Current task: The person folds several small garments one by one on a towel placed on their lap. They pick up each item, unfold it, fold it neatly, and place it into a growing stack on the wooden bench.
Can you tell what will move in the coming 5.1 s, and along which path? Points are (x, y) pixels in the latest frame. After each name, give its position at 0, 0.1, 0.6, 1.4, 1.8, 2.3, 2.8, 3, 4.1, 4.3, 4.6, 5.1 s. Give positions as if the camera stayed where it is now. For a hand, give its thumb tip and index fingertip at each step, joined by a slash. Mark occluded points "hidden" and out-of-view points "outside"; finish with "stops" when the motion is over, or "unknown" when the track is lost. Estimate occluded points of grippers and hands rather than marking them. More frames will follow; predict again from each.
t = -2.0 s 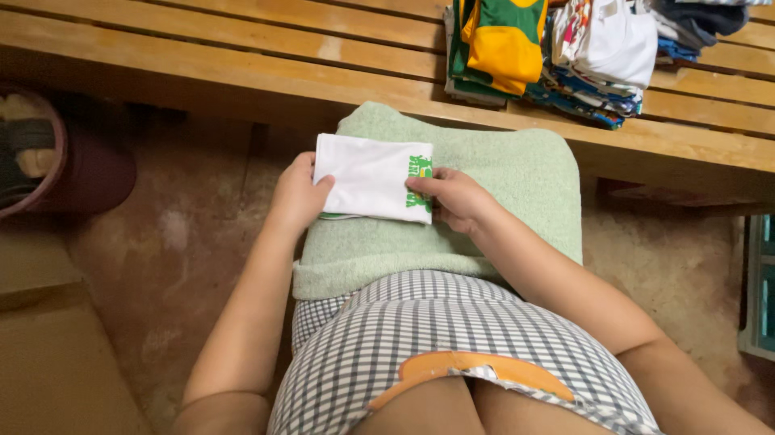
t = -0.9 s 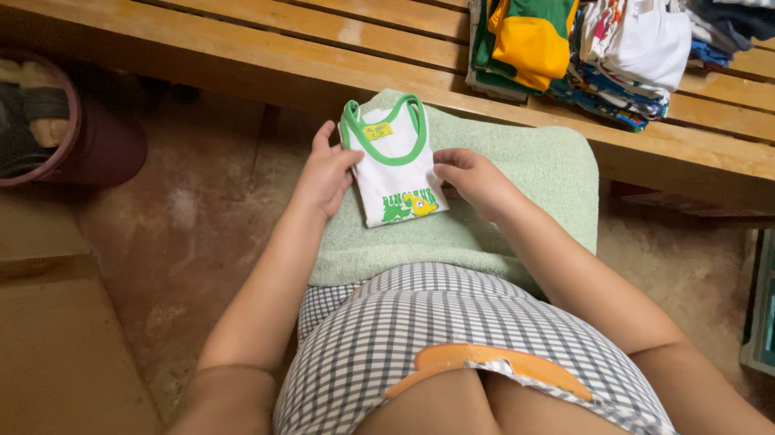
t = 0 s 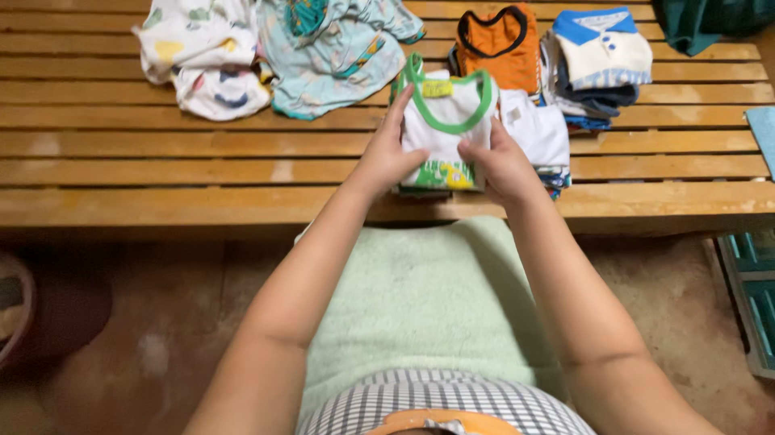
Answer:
white tank top with green trim: (444, 133) (453, 97) (425, 76) (369, 153) stops
white shirt with colorful shapes: (220, 89) (220, 89) (220, 89) (220, 89) (220, 89) (221, 104) (257, 111) (271, 137) (371, 120) (380, 245) (375, 294) (380, 244)
left hand: (420, 159)/(408, 95) (421, 148)/(411, 90) (411, 157)/(398, 118) (298, 153)/(288, 137) (260, 149)/(254, 135) (252, 151)/(249, 140) (344, 197)/(349, 182) (355, 214)/(354, 187) (130, 48)/(127, 42) (184, 239)/(189, 215) (278, 326)/(279, 310) (275, 226)/(273, 220)
right hand: (457, 150)/(459, 120) (455, 141)/(468, 111) (406, 151)/(401, 128) (357, 166)/(351, 145) (356, 177)/(349, 158) (357, 189)/(349, 169) (368, 172)/(368, 169) (372, 173)/(367, 174) (654, 41)/(668, 15) (619, 200)/(618, 181) (555, 285)/(547, 267) (522, 215)/(520, 217)

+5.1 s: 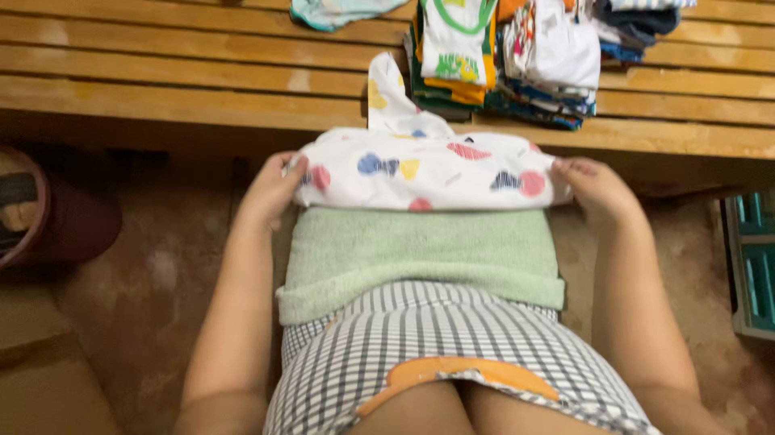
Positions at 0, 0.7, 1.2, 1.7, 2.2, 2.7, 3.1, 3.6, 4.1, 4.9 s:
white shirt with colorful shapes: (426, 167) (428, 184) (409, 202) (429, 206) (424, 205) (423, 207) (430, 201) (433, 208) (425, 214) (424, 210)
left hand: (306, 159)/(303, 155) (334, 209)/(318, 159) (347, 258)/(353, 240) (384, 149)/(369, 122) (384, 187)/(411, 158) (378, 200)/(401, 132) (388, 148)/(372, 126) (510, 303)/(525, 297) (435, 220)/(449, 215) (405, 253)/(407, 228)
right hand: (556, 168)/(552, 172) (484, 145)/(486, 138) (411, 121)/(415, 115) (437, 201)/(422, 175) (429, 167)/(399, 119) (449, 153)/(437, 146) (502, 91)/(507, 76) (495, 121)/(504, 100) (461, 267)/(448, 249) (457, 241)/(451, 227)

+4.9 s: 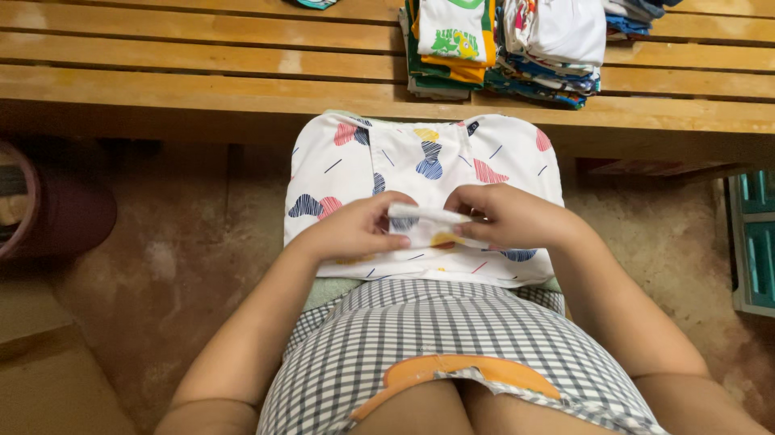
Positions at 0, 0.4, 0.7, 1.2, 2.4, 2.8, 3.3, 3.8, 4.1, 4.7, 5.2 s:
white shirt with colorful shapes: (424, 199) (424, 200) (425, 200) (433, 197) (429, 192) (429, 165) (434, 149) (438, 152) (391, 149) (395, 137) (422, 134)
left hand: (405, 243)/(406, 218) (378, 201)/(387, 193) (403, 165)/(394, 129) (402, 169)/(401, 128) (356, 265)/(387, 236) (336, 175)/(337, 166) (340, 113)/(331, 117) (476, 187)/(463, 140) (460, 209)/(439, 158) (441, 186)/(423, 125) (429, 197)/(432, 133)
right hand: (459, 231)/(452, 216) (457, 235)/(453, 215) (464, 245)/(458, 223) (475, 255)/(468, 236) (503, 270)/(477, 244) (526, 188)/(506, 170) (512, 141)/(507, 118) (556, 148)/(551, 144) (460, 106)/(444, 91) (444, 80)/(423, 62) (534, 92)/(507, 63)

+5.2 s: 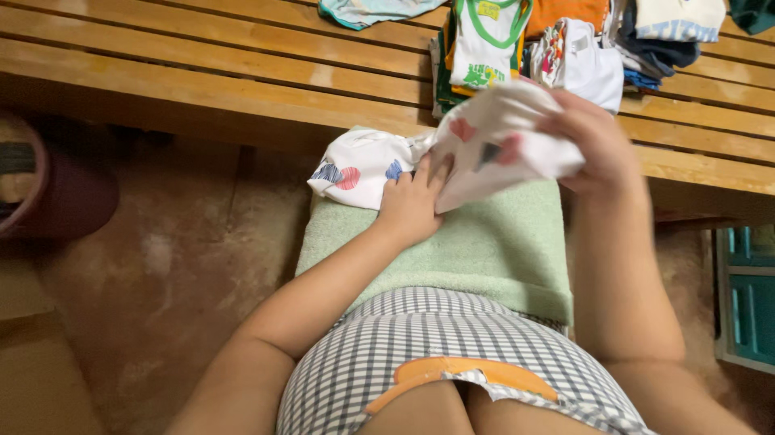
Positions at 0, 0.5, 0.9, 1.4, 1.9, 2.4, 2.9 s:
white shirt with colorful shapes: (436, 157) (442, 182) (438, 180) (444, 181) (445, 219) (440, 221) (435, 221)
left hand: (436, 217)/(444, 157) (443, 228)/(437, 181) (406, 169)/(402, 134) (387, 170)/(386, 161) (380, 301)/(386, 276) (415, 222)/(427, 195) (417, 224)/(394, 153)
right hand: (547, 130)/(523, 100) (549, 197)/(566, 177) (533, 178)/(538, 165) (564, 209)/(553, 194) (572, 307)/(549, 285) (493, 180)/(495, 161) (488, 211)/(481, 196)

